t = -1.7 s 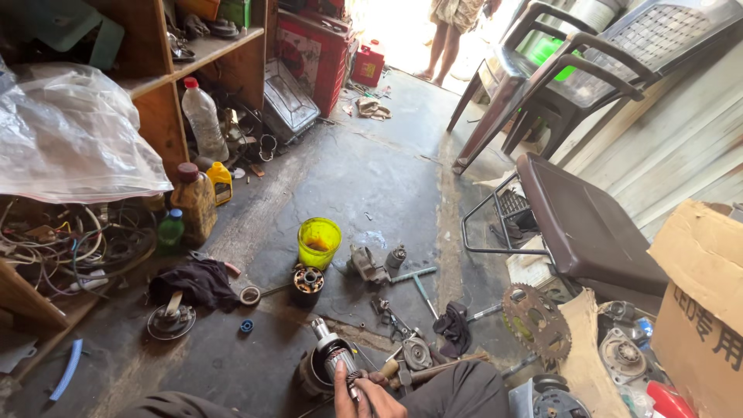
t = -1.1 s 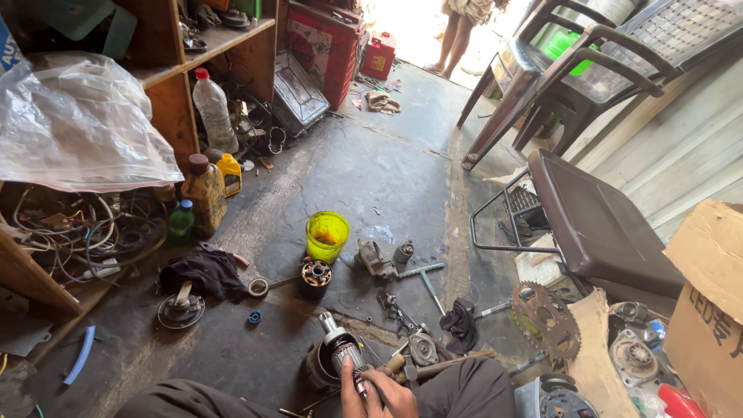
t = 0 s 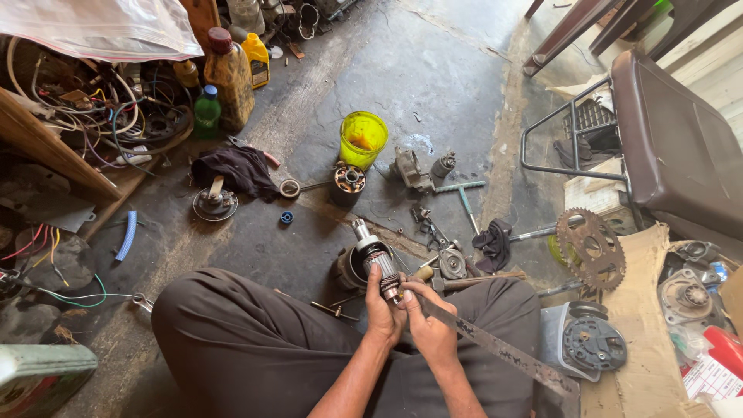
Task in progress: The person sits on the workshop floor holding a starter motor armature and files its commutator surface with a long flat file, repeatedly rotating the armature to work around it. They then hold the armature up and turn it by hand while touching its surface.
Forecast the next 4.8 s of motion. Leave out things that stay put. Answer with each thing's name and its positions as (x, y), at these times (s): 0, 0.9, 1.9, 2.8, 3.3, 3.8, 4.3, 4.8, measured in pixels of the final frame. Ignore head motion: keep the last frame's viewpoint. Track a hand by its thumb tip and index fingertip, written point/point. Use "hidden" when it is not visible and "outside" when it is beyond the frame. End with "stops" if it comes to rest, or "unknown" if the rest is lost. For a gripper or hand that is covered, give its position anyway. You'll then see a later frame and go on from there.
starter motor armature: (377, 260) (363, 271) (357, 281) (363, 280) (366, 280) (372, 280) (371, 279) (379, 272)
long flat metal file blade: (493, 344) (449, 374) hidden (468, 380) (471, 376) (455, 382) (434, 387) (487, 363)
left hand: (370, 264)/(398, 275) (359, 279)/(387, 292) (348, 289)/(379, 302) (352, 283)/(385, 296) (356, 284)/(390, 298) (363, 287)/(396, 296) (364, 284)/(395, 294) (371, 278)/(399, 290)
right hand: (406, 294)/(406, 285) (388, 306)/(389, 296) (377, 330)/(376, 326) (385, 321)/(386, 308) (388, 317)/(387, 308) (391, 314)/(390, 306) (390, 311)/(390, 303) (405, 306)/(403, 296)

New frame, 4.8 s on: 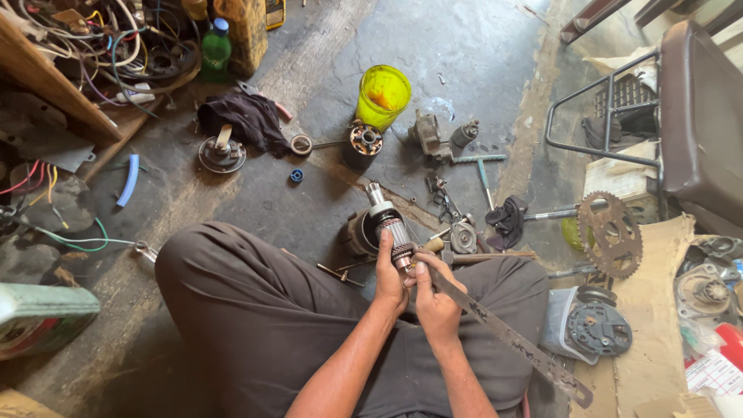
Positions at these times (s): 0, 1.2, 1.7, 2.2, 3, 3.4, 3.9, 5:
starter motor armature: (391, 228) (403, 225) (397, 227) (401, 224) (403, 224) stops
long flat metal file blade: (505, 332) (483, 330) (468, 335) (522, 326) (501, 318) (507, 314) (524, 309) (520, 317)
left hand: (382, 233)/(412, 249) (392, 232)/(427, 246) (389, 232)/(423, 247) (386, 228)/(419, 238) (400, 230)/(428, 243) stops
right hand: (419, 265)/(418, 254) (427, 261)/(426, 252) (417, 262)/(419, 253) (432, 261)/(431, 253) (429, 255)/(428, 247) (431, 255)/(430, 249) (428, 256)/(430, 251) (435, 257)/(437, 251)

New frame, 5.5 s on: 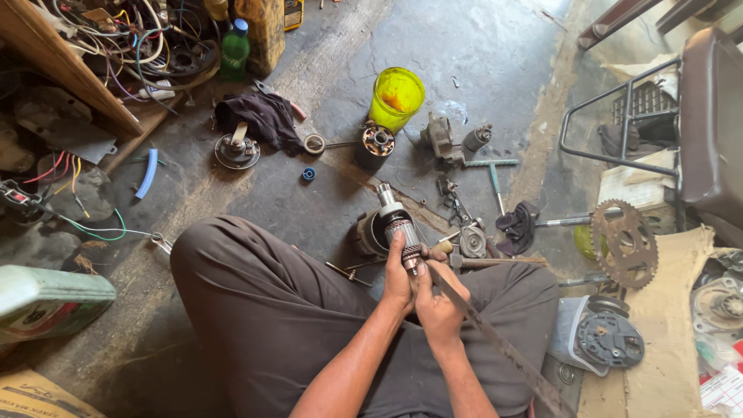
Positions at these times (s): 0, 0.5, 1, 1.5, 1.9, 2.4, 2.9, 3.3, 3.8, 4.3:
long flat metal file blade: (497, 339) (499, 332) (496, 340) (495, 334) (500, 284) (522, 328) (524, 305) (510, 332) (503, 330) (489, 344)
right hand: (423, 266)/(426, 262) (420, 265)/(423, 259) (418, 268)/(420, 262) (418, 266)/(420, 261) (422, 285)/(425, 280) (422, 271)/(421, 267) (424, 269)/(426, 264) (425, 269)/(426, 264) (421, 268)/(422, 263) (415, 273)/(414, 269)

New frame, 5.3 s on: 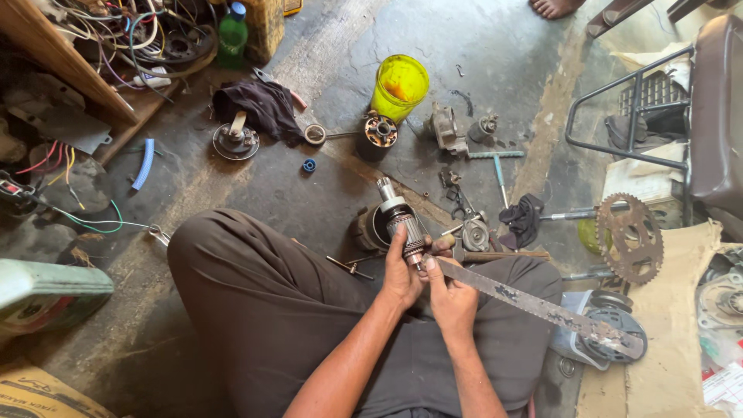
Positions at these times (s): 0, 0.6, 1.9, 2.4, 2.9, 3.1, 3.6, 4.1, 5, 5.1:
starter motor armature: (403, 224) (403, 223) (380, 226) (365, 226) (367, 232) (367, 236) (379, 240) stops
long flat metal file blade: (535, 307) (528, 295) (550, 331) hidden hidden hidden (650, 404) (495, 364) (460, 340) (455, 345)
left hand: (397, 226)/(426, 241) (403, 226)/(427, 240) (378, 228)/(408, 247) (357, 217)/(395, 243) (362, 215)/(402, 244) (370, 212)/(406, 237) (380, 241)/(408, 259) (377, 245)/(403, 260) (380, 245)/(406, 251) (382, 246)/(408, 253)
right hand: (431, 263)/(427, 262) (431, 256)/(433, 246) (468, 287)/(470, 271) unknown

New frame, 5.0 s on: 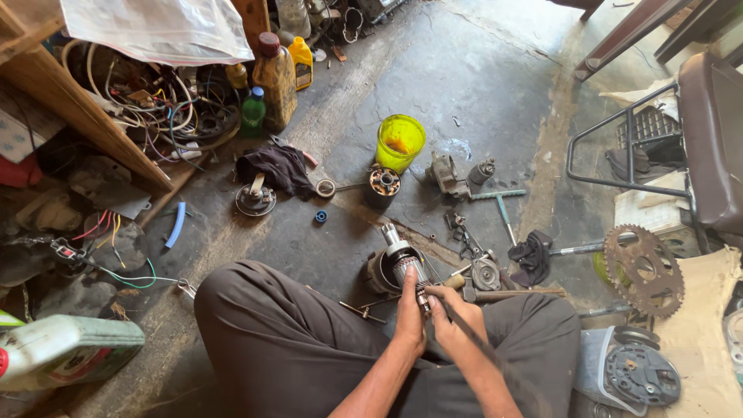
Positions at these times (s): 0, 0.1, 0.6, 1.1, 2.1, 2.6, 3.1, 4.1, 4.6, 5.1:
long flat metal file blade: (488, 353) (483, 357) (487, 368) (495, 347) (521, 356) (509, 370) (533, 369) (516, 365) (510, 371) (533, 368)
right hand: (432, 300)/(428, 288) (433, 302)/(431, 290) (436, 304)/(434, 290) (440, 306)/(437, 295) (439, 301)/(435, 291) (434, 297)/(432, 286) (439, 306)/(436, 297) (438, 295)/(435, 287) (437, 298)/(435, 290) (446, 295)/(443, 287)

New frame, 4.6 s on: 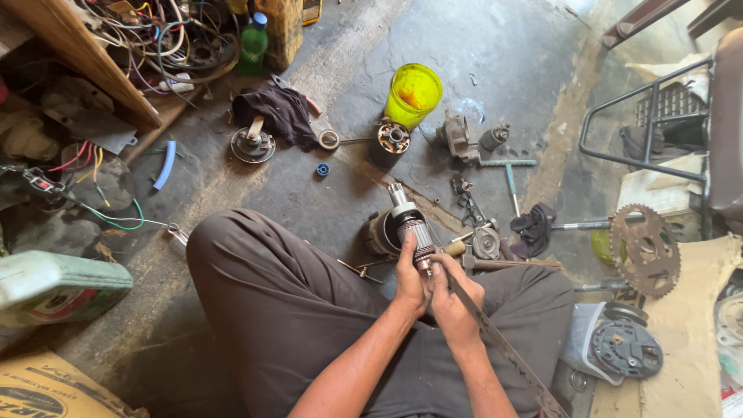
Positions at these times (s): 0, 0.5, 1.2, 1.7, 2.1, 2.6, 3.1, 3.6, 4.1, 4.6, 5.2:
long flat metal file blade: (502, 341) (524, 339) (535, 336) (510, 339) (494, 345) (475, 345) (534, 340) (533, 341) (480, 341) (510, 289) (542, 325)
right hand: (435, 264)/(433, 256) (444, 261)/(441, 253) (441, 263)/(436, 257) (438, 260)/(436, 253) (437, 259)/(437, 251) (435, 259)/(436, 250) (447, 264)/(448, 254) (438, 268)/(442, 258) stops

